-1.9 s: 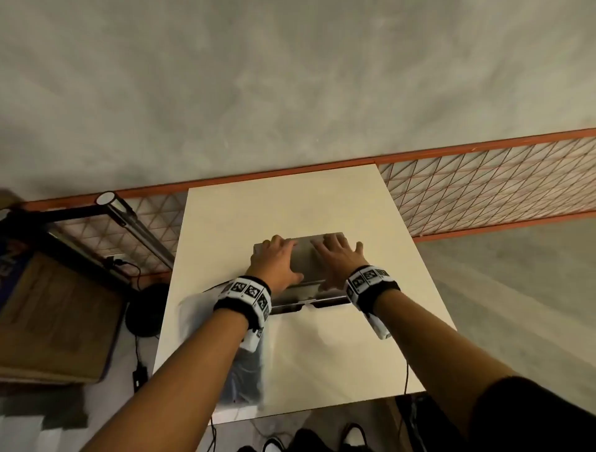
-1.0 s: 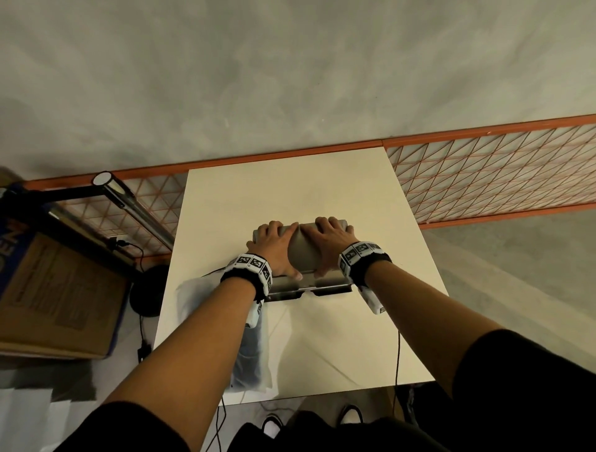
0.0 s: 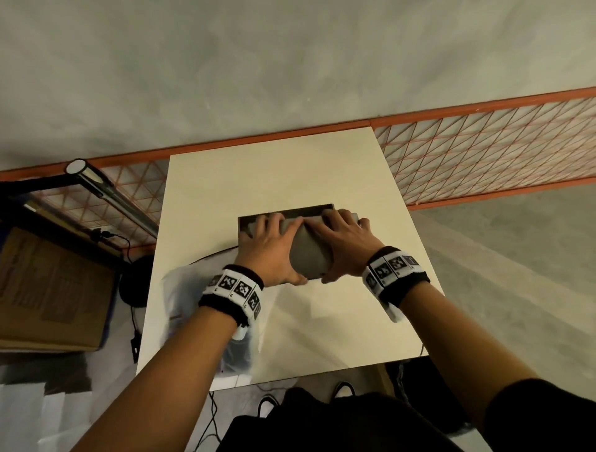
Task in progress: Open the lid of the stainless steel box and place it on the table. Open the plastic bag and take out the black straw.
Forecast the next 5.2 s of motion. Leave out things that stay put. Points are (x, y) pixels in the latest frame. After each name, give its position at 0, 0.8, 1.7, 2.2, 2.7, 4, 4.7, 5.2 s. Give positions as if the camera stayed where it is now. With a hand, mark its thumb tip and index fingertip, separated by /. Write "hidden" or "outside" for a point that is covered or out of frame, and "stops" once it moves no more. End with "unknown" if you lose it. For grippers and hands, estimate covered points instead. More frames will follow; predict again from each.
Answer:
curved stainless steel lid: (307, 246) (387, 329) (391, 330) (396, 329) (396, 329) (409, 325) stops
translucent plastic zip bag: (217, 324) (217, 324) (217, 324) (217, 324) (217, 324) (198, 317) (186, 315) (231, 286)
bundle of black straws: hidden (210, 330) (210, 330) (210, 330) (210, 330) (206, 322) (199, 325) (239, 295)
left hand: (307, 283)/(297, 221) (380, 364)/(377, 303) (390, 364)/(384, 306) (392, 363)/(386, 305) (392, 362)/(387, 304) (196, 320)/(162, 316) (201, 315)/(198, 309) (234, 307)/(221, 273)
right hand: (323, 284)/(308, 221) (411, 369)/(385, 302) (423, 369)/(395, 301) (425, 367)/(397, 299) (425, 367)/(397, 298) (222, 312)/(242, 310) (205, 327)/(213, 287) (257, 305)/(262, 297)

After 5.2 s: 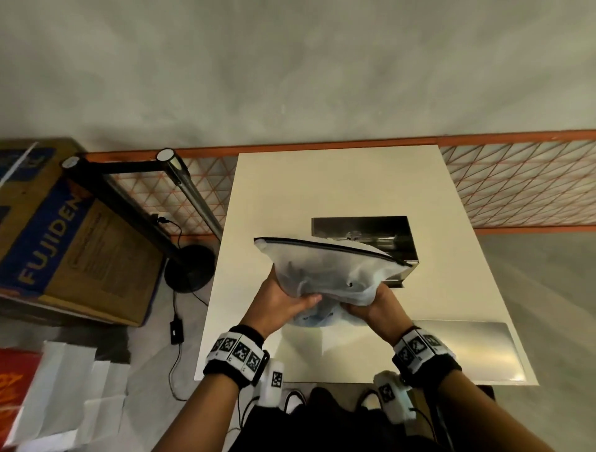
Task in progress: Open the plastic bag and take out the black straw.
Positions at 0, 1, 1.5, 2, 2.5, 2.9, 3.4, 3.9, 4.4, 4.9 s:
translucent plastic zip bag: (328, 280) (355, 294) (366, 299) (374, 306) (374, 294) (371, 294) (366, 294) stops
bundle of black straws: (326, 291) (355, 299) (374, 305) (381, 313) (378, 300) (374, 298) (369, 299) (366, 302) stops
left hand: (316, 302)/(306, 267) (323, 244)/(313, 213) (387, 252)/(386, 251) (407, 259)/(405, 256) (383, 249)/(382, 250) (385, 247)/(384, 246) (361, 247)/(361, 248) (346, 246)/(344, 246) (337, 251)/(336, 247) (313, 250)/(313, 251)
right hand: (339, 303)/(342, 297) (407, 253)/(403, 256) (415, 260)/(411, 262) (412, 261)/(407, 264) (425, 255)/(422, 262) (398, 250)/(396, 250) (407, 253)/(408, 257) (377, 249)/(376, 251) (356, 253)/(360, 255) (362, 247)/(364, 254)

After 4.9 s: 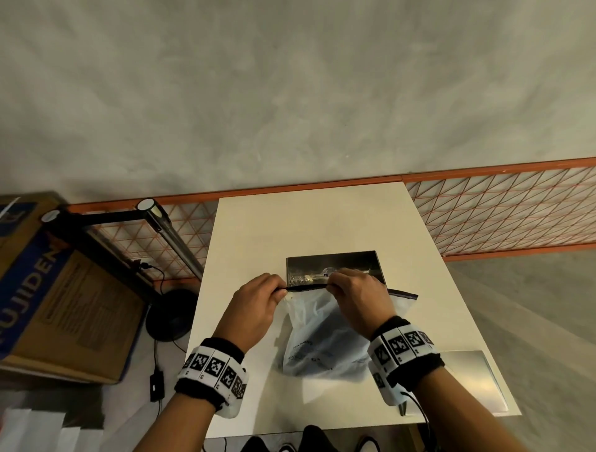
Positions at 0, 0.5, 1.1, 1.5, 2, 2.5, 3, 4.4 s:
translucent plastic zip bag: (330, 334) (328, 334) (328, 335) (326, 335) (316, 321) (318, 320) (324, 322) (326, 327)
bundle of black straws: (328, 340) (326, 340) (324, 343) (323, 343) (318, 328) (328, 311) (324, 310) (326, 318)
left hand: (283, 290)/(283, 292) (289, 291)/(297, 284) (294, 294)/(303, 287) (282, 294)/(301, 288) (258, 283)/(274, 281) (291, 296)/(273, 288) (293, 324)/(291, 302) (295, 314)/(298, 328)
right hand: (329, 285)/(331, 291) (330, 287)/(330, 290) (316, 297)/(306, 289) (317, 303)/(313, 294) (357, 283)/(373, 297) (362, 301)/(351, 276) (364, 327)/(346, 288) (362, 318)/(359, 337)

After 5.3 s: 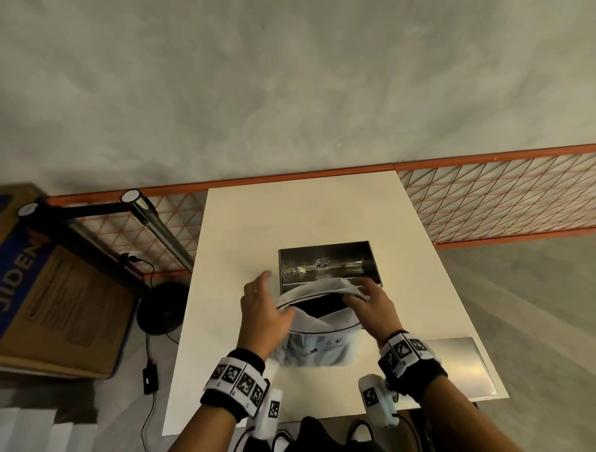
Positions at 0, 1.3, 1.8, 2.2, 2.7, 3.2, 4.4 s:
translucent plastic zip bag: (319, 324) (327, 330) (326, 332) (320, 318) (318, 316) (313, 330) (325, 346)
bundle of black straws: (320, 309) (330, 321) (328, 327) (324, 306) (319, 299) (317, 316) (329, 348)
left hand: (288, 306)/(268, 273) (298, 295)/(297, 301) (312, 315)/(290, 322) (298, 299)/(280, 299) (293, 328)/(299, 307) (279, 322)/(259, 296) (315, 322)/(316, 302)
right hand: (346, 298)/(349, 283) (357, 305)/(353, 299) (344, 309)/(336, 294) (348, 302)/(355, 311) (353, 322)/(345, 307) (340, 311)/(337, 292) (337, 314)/(336, 306)

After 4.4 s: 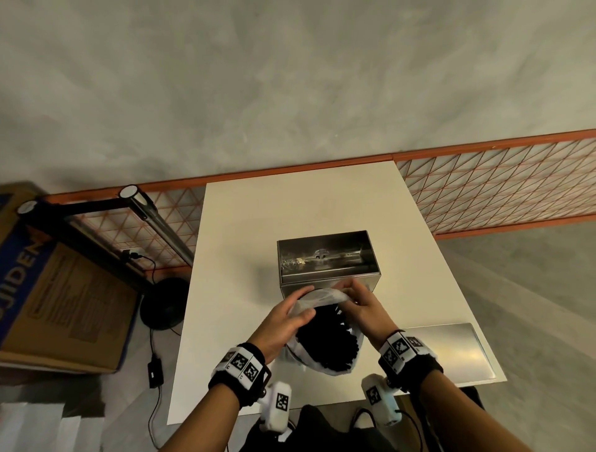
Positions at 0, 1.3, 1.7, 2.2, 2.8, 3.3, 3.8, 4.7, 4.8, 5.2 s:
translucent plastic zip bag: (324, 334) (305, 313) (311, 310) (310, 322) (317, 333) (316, 333) (327, 327) (320, 347) (320, 351) (322, 341)
bundle of black straws: (328, 336) (307, 303) (310, 288) (315, 303) (326, 318) (332, 312) (333, 293) (329, 308) (329, 309) (327, 303)
left hand: (314, 311)/(315, 291) (279, 302)/(269, 305) (275, 312)/(279, 296) (283, 298)/(282, 295) (281, 311)/(287, 309) (315, 362)/(304, 310) (311, 329)/(307, 302) (300, 316)/(309, 296) (301, 316)/(307, 299) (297, 314)/(304, 288)
right hand: (335, 302)/(334, 295) (334, 308)/(333, 292) (343, 306)/(335, 292) (339, 289)/(338, 290) (354, 308)/(345, 310) (363, 343)/(347, 305) (342, 328)/(347, 307) (342, 318)/(356, 302) (341, 319)/(355, 303) (346, 314)/(353, 300)

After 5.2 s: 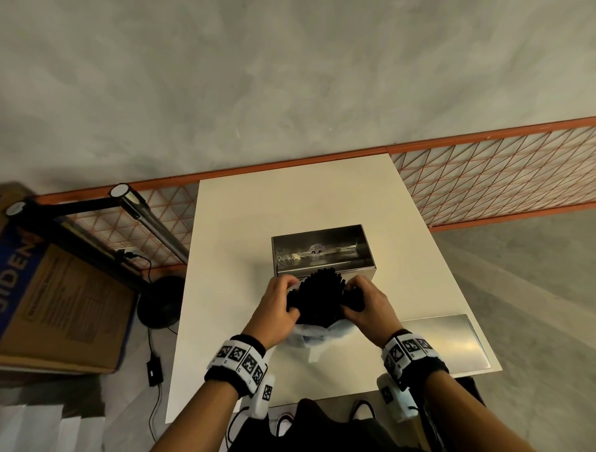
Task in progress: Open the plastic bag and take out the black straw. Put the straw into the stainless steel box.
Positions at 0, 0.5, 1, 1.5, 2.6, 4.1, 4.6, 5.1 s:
translucent plastic zip bag: (318, 336) (326, 340) (320, 343) (324, 329) (328, 347) (360, 241) (352, 244) (347, 244)
bundle of black straws: (322, 298) (334, 298) (334, 303) (325, 299) (335, 312) (318, 243) (311, 251) (311, 252)
left hand: (293, 310)/(299, 283) (331, 320)/(316, 268) (316, 304)/(312, 289) (307, 297)/(302, 284) (317, 321)/(321, 303) (288, 221)/(304, 225) (288, 224)/(303, 228) (296, 226)/(316, 238)
right hand: (342, 309)/(348, 295) (337, 317)/(344, 295) (340, 331)/(345, 295) (346, 337)/(347, 294) (333, 346)/(336, 320) (338, 233)/(339, 221) (350, 267)/(333, 239) (341, 258)/(331, 236)

